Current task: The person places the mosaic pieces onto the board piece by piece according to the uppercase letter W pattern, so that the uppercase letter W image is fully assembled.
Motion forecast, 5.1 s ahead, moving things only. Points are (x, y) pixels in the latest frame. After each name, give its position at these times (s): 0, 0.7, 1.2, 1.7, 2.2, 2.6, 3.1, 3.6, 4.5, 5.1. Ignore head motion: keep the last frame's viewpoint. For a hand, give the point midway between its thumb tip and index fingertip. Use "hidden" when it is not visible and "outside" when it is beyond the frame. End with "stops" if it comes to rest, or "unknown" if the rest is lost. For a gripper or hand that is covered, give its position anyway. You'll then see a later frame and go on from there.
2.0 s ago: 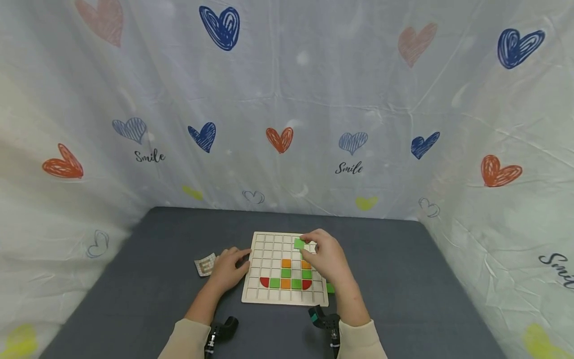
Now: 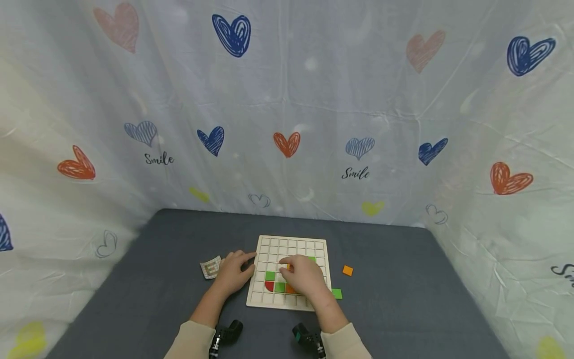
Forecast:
orange square tile: (348, 270) (348, 270) (348, 270) (348, 271) (348, 268) (345, 248) (319, 239) (280, 249) (271, 269) (271, 267)
right hand: (277, 267) (310, 251) (331, 249) (346, 265) (348, 271) (344, 251) (317, 241) (278, 249) (268, 269) (269, 268)

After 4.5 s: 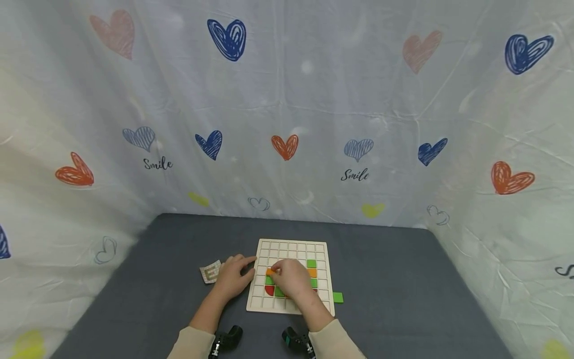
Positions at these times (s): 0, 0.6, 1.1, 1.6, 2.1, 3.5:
green square tile: (338, 297) (338, 297) (338, 297) (338, 296) (339, 290) (276, 253)
right hand: (268, 273) (269, 272) (300, 272) (336, 300) (337, 294) (274, 254)

